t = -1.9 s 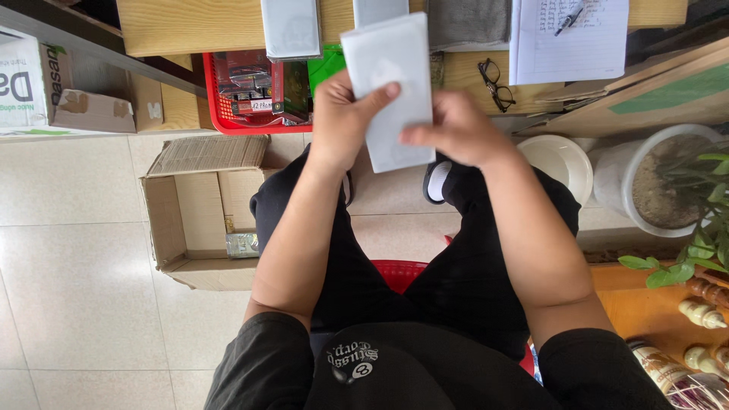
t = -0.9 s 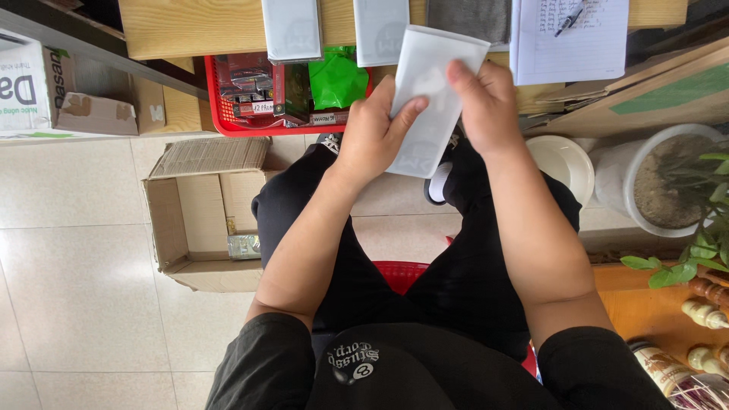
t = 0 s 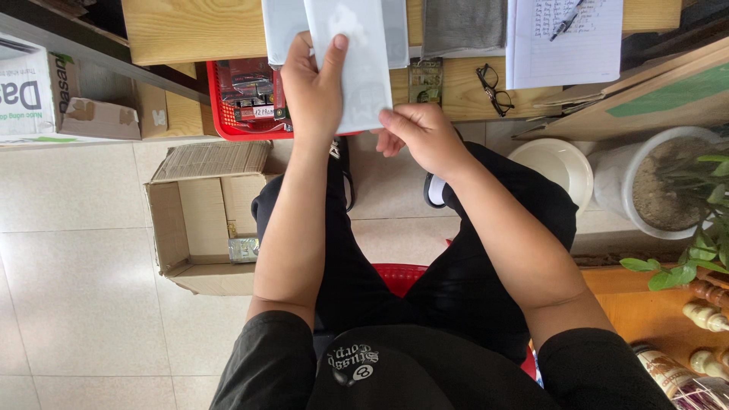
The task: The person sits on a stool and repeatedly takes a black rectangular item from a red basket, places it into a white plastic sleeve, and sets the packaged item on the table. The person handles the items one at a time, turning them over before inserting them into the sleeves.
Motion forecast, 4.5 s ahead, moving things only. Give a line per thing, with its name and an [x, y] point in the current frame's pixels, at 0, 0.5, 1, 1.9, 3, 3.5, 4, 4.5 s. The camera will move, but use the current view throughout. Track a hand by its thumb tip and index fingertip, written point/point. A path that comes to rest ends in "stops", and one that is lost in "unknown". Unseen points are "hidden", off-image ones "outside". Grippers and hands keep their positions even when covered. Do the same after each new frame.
white plastic sleeve: [352, 55] [299, 10] [297, 2] [296, 13] stops
white plastic sleeve: [394, 16] [394, 16] [394, 16] [390, 4] [351, 108] [357, 107] [376, 118] [442, 176]
black glass screen protector: hidden hidden hidden hidden hidden [363, 32] [382, 41] [466, 113]
left hand: [340, 42]/[335, 56] [289, 25]/outside [313, 20]/[279, 6] [368, 53]/[355, 81] [295, 83]/[400, 72] [323, 88]/[414, 101] [337, 94]/[418, 100] [408, 136]/[487, 163]
right hand: [382, 119]/[380, 149] [385, 122]/[378, 133] [381, 129]/[378, 138] [412, 93]/[409, 99] [379, 164]/[376, 174] [382, 156]/[374, 144] [443, 107]/[423, 94] [517, 133]/[456, 67]

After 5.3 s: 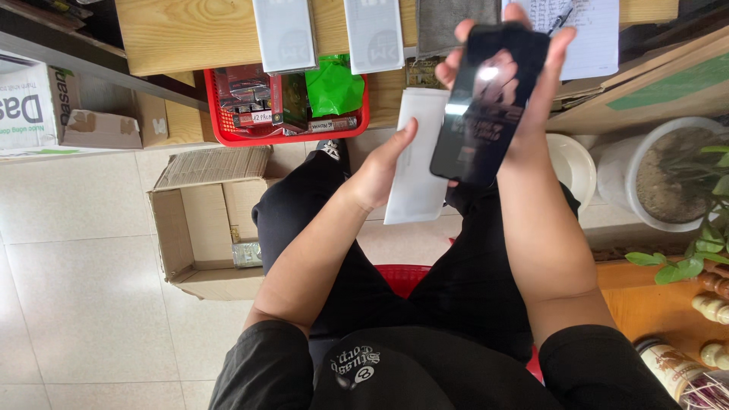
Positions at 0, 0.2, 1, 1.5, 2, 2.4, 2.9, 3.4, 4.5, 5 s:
white plastic sleeve: [417, 155] [407, 153] [397, 151] [397, 151] [397, 152] [397, 154] [398, 156] [397, 155] [389, 155] [388, 152]
black glass screen protector: [487, 105] [460, 124] [444, 139] [443, 142] [444, 144] [445, 145] [447, 147] [443, 151] [439, 153] [434, 144]
left hand: [412, 126]/[455, 138] [403, 120]/[452, 106] [394, 114]/[438, 104] [393, 115]/[443, 110] [394, 117]/[439, 113] [395, 119]/[440, 117] [403, 123]/[444, 124] [411, 129]/[442, 132] [404, 132]/[438, 133] [399, 122]/[446, 125]
right hand: [571, 38]/[507, 20] [526, 62]/[466, 49] [491, 92]/[443, 73] [492, 97]/[443, 77] [495, 102]/[445, 83] [499, 107]/[448, 86] [501, 93]/[446, 82] [498, 96]/[438, 81] [497, 108]/[435, 88] [489, 86]/[435, 71]

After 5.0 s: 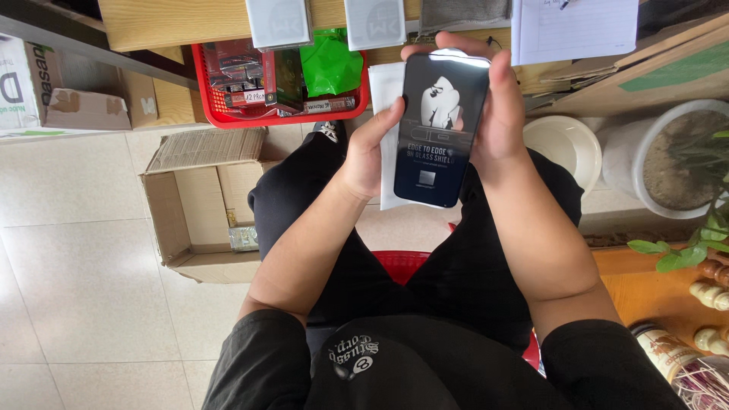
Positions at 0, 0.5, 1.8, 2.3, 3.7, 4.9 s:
white plastic sleeve: [388, 137] [386, 106] [307, 47] [353, 66] [354, 61] [376, 81]
black glass screen protector: [440, 129] [423, 117] [360, 89] [390, 111] [384, 104] [404, 122]
left hand: [402, 103]/[453, 107] [403, 118]/[436, 102] [316, 65]/[383, 51] [360, 85]/[426, 99] [360, 80]/[419, 85] [385, 98]/[435, 125]
right hand: [504, 63]/[443, 46] [477, 41]/[431, 35] [382, 184]/[345, 134] [440, 116]/[445, 33] [401, 156]/[398, 78] [437, 125]/[426, 47]

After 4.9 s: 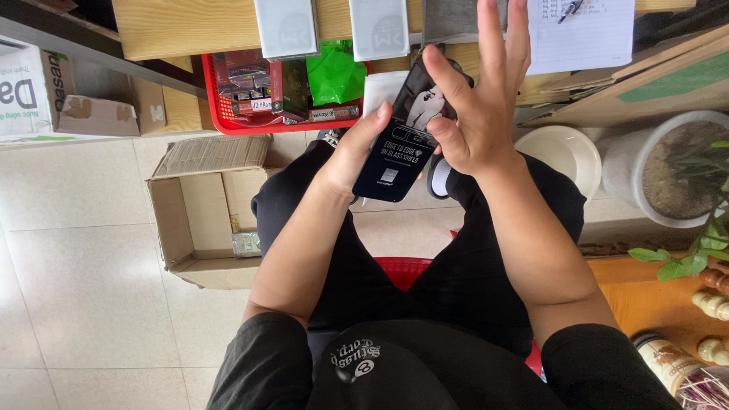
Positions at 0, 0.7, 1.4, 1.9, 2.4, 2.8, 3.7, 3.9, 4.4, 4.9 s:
white plastic sleeve: [382, 91] [352, 78] [282, 58] [390, 94] [321, 65] [286, 55] [356, 74] [328, 65] [275, 57] [329, 62]
black glass screen protector: [408, 130] [400, 113] [342, 81] [415, 125] [369, 95] [342, 81] [404, 114] [373, 94] [325, 76] [381, 103]
left hand: [389, 107]/[437, 133] [368, 94]/[420, 95] [298, 68]/[359, 46] [403, 106]/[441, 105] [333, 78]/[384, 62] [303, 64]/[369, 49] [376, 87]/[397, 84] [347, 77]/[366, 64] [295, 63]/[314, 46] [334, 77]/[403, 61]
right hand: [439, 133]/[428, 60] [427, 138]/[416, 66] [363, 223]/[327, 175] [423, 134]/[423, 59] [368, 196]/[343, 137] [393, 193]/[361, 136] [441, 150]/[438, 59] [413, 183]/[398, 101] [399, 216]/[359, 154] [441, 148]/[422, 73]

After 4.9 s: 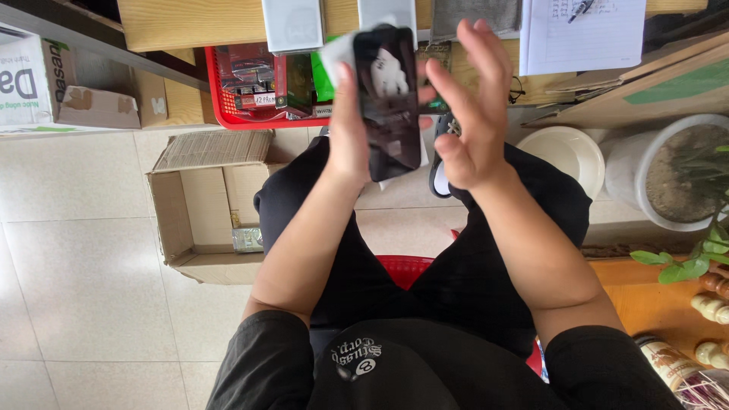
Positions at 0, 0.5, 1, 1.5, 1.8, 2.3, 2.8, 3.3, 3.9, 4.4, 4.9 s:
white plastic sleeve: [337, 59] [392, 80] [355, 96] [361, 143] [369, 142] [351, 136] [358, 133] [260, 66] [375, 88] [407, 76] [407, 91]
black glass screen protector: [388, 102] [403, 121] [376, 98] [325, 86] [333, 91] [318, 90] [320, 88] [329, 84] [399, 84] [539, 38] [509, 54]
left hand: [342, 75]/[411, 60] [404, 86]/[413, 74] [358, 66]/[383, 69] [263, 61]/[326, 52] [279, 70]/[336, 57] [261, 73]/[322, 51] [263, 75]/[329, 53] [268, 72]/[324, 43] [364, 95]/[385, 34] [400, 88]/[406, 75] [405, 97]/[415, 81]
right hand: [450, 149]/[432, 72] [425, 140]/[401, 73] [386, 174]/[364, 118] [378, 210]/[353, 156] [364, 210]/[340, 153] [386, 179]/[366, 122] [384, 180]/[374, 114] [381, 204]/[356, 146] [385, 138]/[423, 51] [542, 82]/[564, 2] [503, 114]/[537, 12]

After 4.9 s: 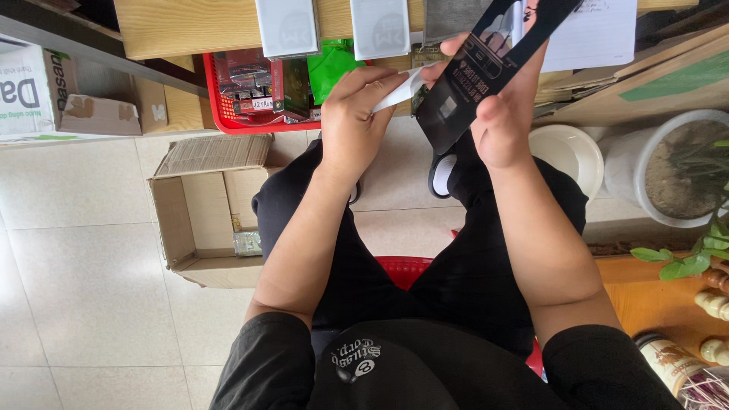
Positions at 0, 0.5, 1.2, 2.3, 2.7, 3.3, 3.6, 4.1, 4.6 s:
white plastic sleeve: [399, 91] [410, 95] [410, 105] [413, 98] [411, 102] [403, 121] [399, 126] [412, 119] [378, 89]
black glass screen protector: [497, 52] [495, 49] [516, 41] [501, 45] [490, 52] [418, 69] [404, 82] hidden hidden
left hand: [397, 97]/[406, 81] [390, 105]/[411, 66] [407, 98]/[406, 95] [401, 108]/[414, 96] [409, 107]/[418, 97] [407, 96]/[403, 102] [396, 88]/[399, 90] [422, 112]/[423, 98] [368, 66]/[369, 75]
right hand: [491, 111]/[524, 10] [505, 87]/[529, 9] [520, 67]/[562, 9] [492, 60]/[558, 17] [438, 85]/[547, 30] [426, 88]/[429, 54] [410, 103]/[412, 63] [432, 87]/[435, 65] [383, 163]/[369, 142]

